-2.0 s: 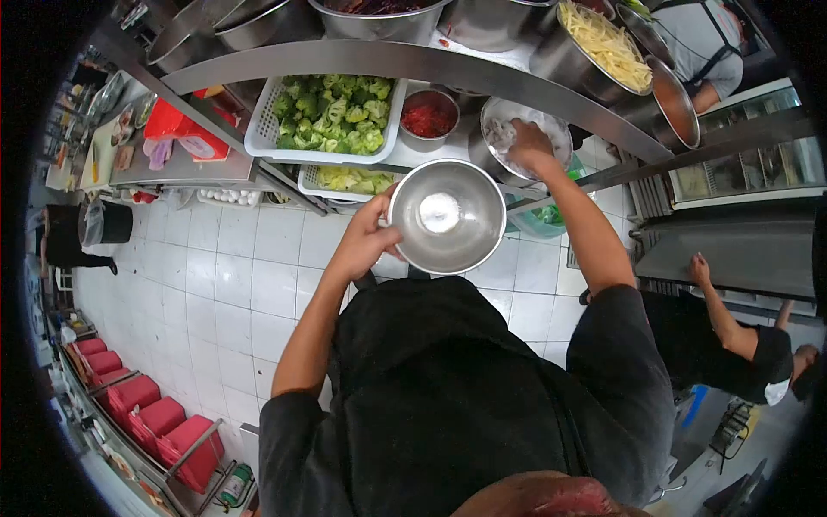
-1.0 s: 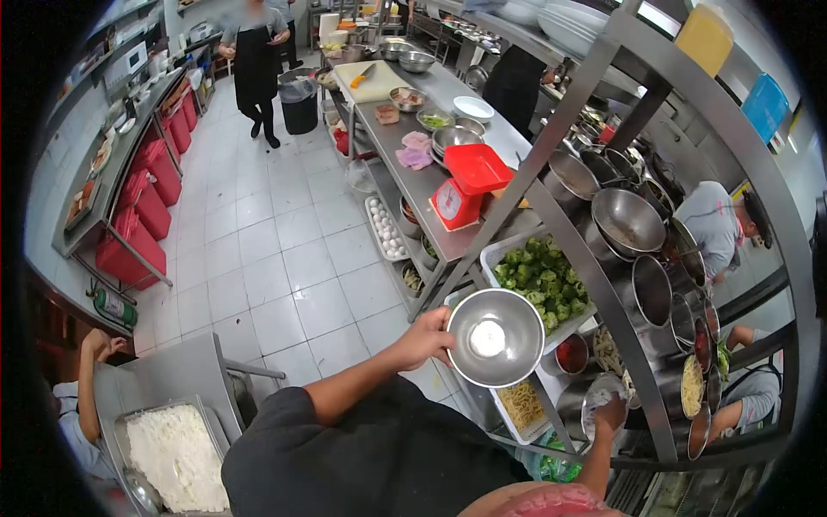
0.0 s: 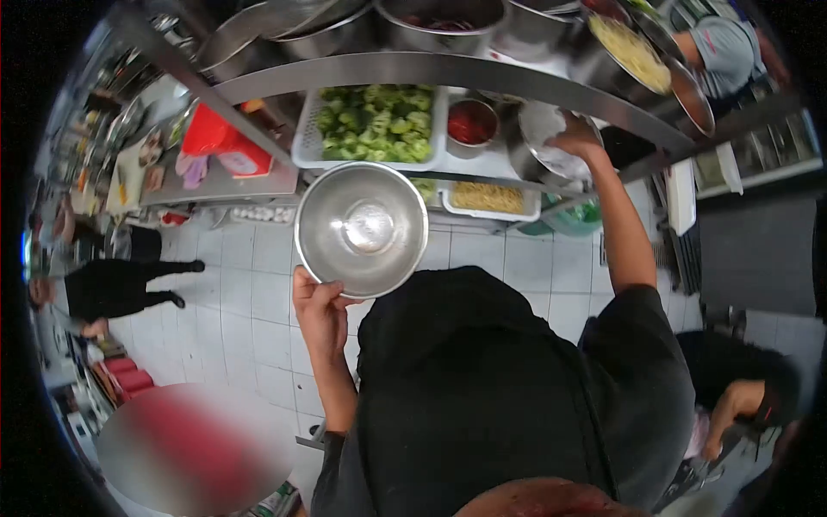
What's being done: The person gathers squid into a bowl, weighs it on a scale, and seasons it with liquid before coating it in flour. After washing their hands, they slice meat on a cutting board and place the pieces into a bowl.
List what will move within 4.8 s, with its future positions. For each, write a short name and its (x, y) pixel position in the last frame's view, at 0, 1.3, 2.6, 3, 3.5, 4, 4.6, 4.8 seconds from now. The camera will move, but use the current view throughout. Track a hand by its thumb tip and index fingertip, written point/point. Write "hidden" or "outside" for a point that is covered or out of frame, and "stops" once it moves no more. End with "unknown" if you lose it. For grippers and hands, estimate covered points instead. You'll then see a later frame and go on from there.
stainless steel mixing bowl: (362, 230) (386, 225) (401, 226) (387, 226) (384, 227) (401, 222) (395, 220) (403, 217)
left hand: (338, 281)/(327, 267) (348, 271)/(338, 259) (358, 268)/(350, 257) (351, 274)/(340, 258) (349, 271)/(338, 254) (358, 265)/(350, 251) (354, 263)/(346, 247) (360, 260)/(354, 244)
right hand: (547, 144)/(562, 106) (593, 118)/(602, 102) (609, 109)/(615, 96) (569, 149)/(576, 141) (585, 128)/(582, 115) (613, 113)/(621, 100) (547, 140)/(557, 136) (550, 137)/(553, 129)

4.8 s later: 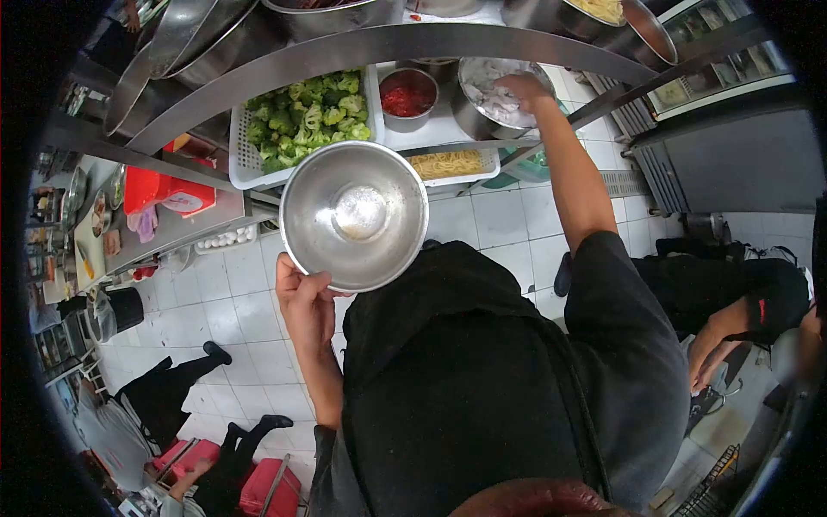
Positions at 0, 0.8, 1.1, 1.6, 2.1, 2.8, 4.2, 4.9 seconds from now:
stainless steel mixing bowl: (354, 216) (357, 222) (364, 224) (369, 223) (378, 225) (387, 220) stops
left hand: (322, 274)/(311, 259) (324, 275)/(312, 263) (329, 275)/(317, 265) (334, 275)/(323, 265) (342, 274)/(331, 264) (349, 267)/(337, 256) (350, 266)/(342, 253) (352, 263)/(343, 250)
right hand: (494, 89)/(496, 80) (486, 108)/(506, 81) (508, 79)/(523, 59) (540, 53)/(550, 36) (495, 103)/(506, 86) (522, 77)/(532, 66) (495, 93)/(499, 74) (509, 94)/(512, 78)

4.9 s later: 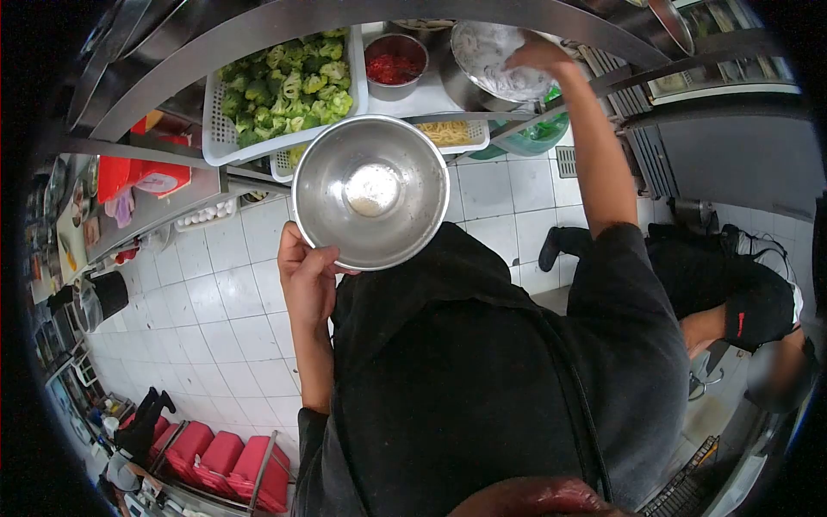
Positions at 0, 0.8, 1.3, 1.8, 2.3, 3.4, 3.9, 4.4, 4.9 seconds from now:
stainless steel mixing bowl: (371, 193) (413, 188) (412, 192) (417, 188) (444, 164) (468, 149) (469, 145) (482, 151) (480, 149)
handful of white squid pieces: hidden hidden hidden hidden hidden hidden (551, 50) (576, 64) (616, 71)
left hand: (330, 247)/(321, 232) (369, 227)/(361, 215) (369, 233)/(361, 223) (376, 227)/(369, 215) (411, 187)/(396, 182) (440, 170)/(424, 165) (446, 164)/(432, 160) (460, 168)/(448, 162) (460, 167)/(447, 162)
right hand: (505, 65)/(509, 49) (495, 66)/(511, 46) (471, 51)/(479, 39) (508, 52)/(511, 37) (541, 38)/(543, 19) (503, 68)/(510, 45) (544, 56)/(552, 43) (567, 77)/(575, 60) (603, 83)/(608, 52)

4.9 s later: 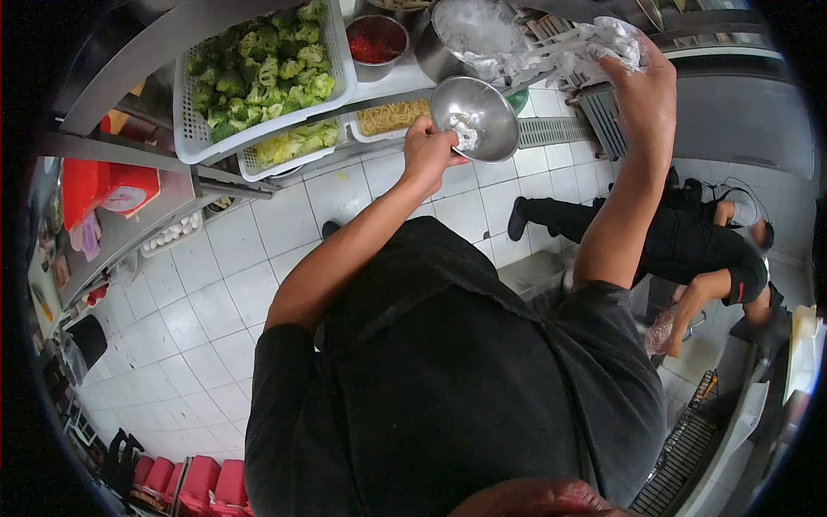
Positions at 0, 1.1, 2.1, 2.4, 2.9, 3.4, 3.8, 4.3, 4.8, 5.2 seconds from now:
stainless steel mixing bowl: (474, 119) (494, 135) (493, 124) (489, 119) (493, 127) (486, 119) stops
handful of white squid pieces: (610, 45) (525, 66) (491, 72) (529, 85) (470, 54) (538, 41) (468, 38) (512, 28) (534, 84) (477, 44)
left hand: (456, 138)/(442, 134) (468, 156)/(457, 149) (469, 145)/(457, 136) (464, 140)/(452, 133) (466, 146)/(455, 140) (462, 140)/(454, 131) (463, 146)/(453, 139) (457, 143)/(444, 140) (464, 139)/(454, 133) (462, 143)/(452, 136)
right hand: (600, 55)/(602, 30) (513, 74)/(516, 65) (491, 85)/(492, 65) (521, 101)/(530, 77) (482, 60)/(473, 46) (531, 56)/(528, 39) (470, 55)/(465, 28) (509, 30)/(515, 9) (533, 101)/(524, 81) (474, 54)/(470, 40)

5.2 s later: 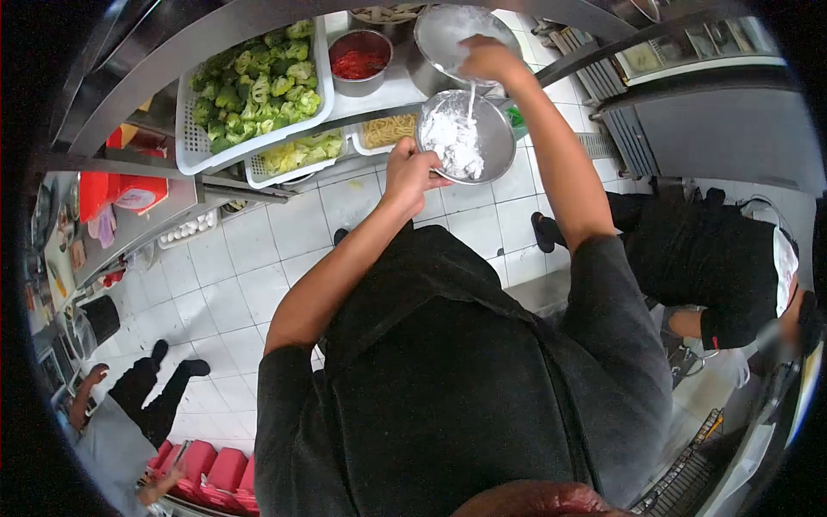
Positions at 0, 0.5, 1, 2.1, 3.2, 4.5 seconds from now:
stainless steel mixing bowl: (467, 137) (466, 137) (480, 135) (472, 146) (468, 134) (430, 142)
handful of white squid pieces: (465, 54) (506, 39) (560, 49) (465, 63) (486, 52) (474, 72)
left hand: (438, 159)/(429, 152) (440, 158)/(432, 150) (454, 158)/(445, 150) (438, 167)/(432, 159) (434, 148)/(433, 136) (390, 161)/(379, 154)
right hand: (462, 65)/(459, 50) (504, 46)/(507, 34) (555, 60)/(553, 44) (475, 66)/(467, 58) (487, 46)/(486, 33) (467, 73)/(468, 61)

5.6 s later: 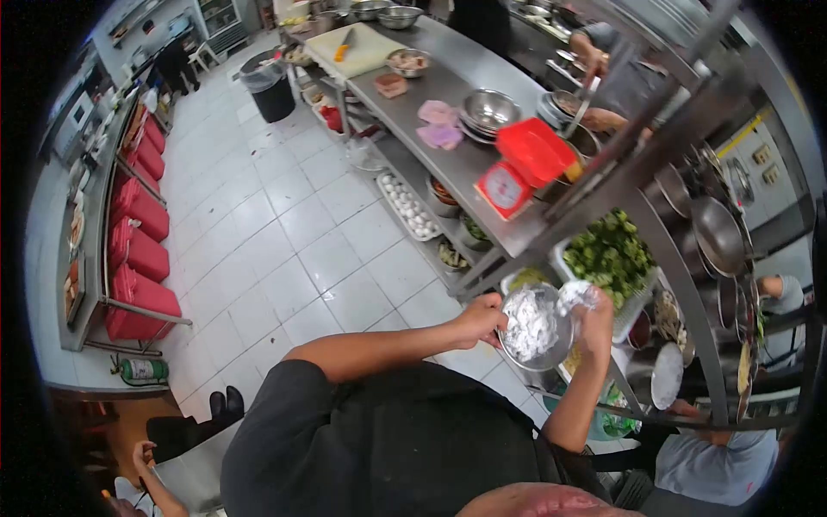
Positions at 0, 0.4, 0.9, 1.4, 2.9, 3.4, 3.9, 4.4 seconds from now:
stainless steel mixing bowl: (536, 327) (367, 164) (317, 34) (409, 21) (426, 30) (426, 30) hidden hidden
handful of white squid pieces: (576, 297) (488, 193) (415, 100) (416, 107) (545, 228) (551, 361) (489, 485) outside
left hand: (506, 325)/(502, 314) (341, 184)/(336, 179) (302, 54)/(298, 54) (399, 28)/(399, 27) (397, 58)/(407, 69) (484, 69)/(494, 89) (581, 194)/(574, 236) (654, 425)/(634, 438)
right hand: (574, 307)/(571, 289) (486, 202)/(484, 184) (413, 105)/(408, 97) (411, 110)/(416, 104) (556, 226)/(565, 225) (558, 368)/(565, 372) (494, 491)/(500, 496) outside

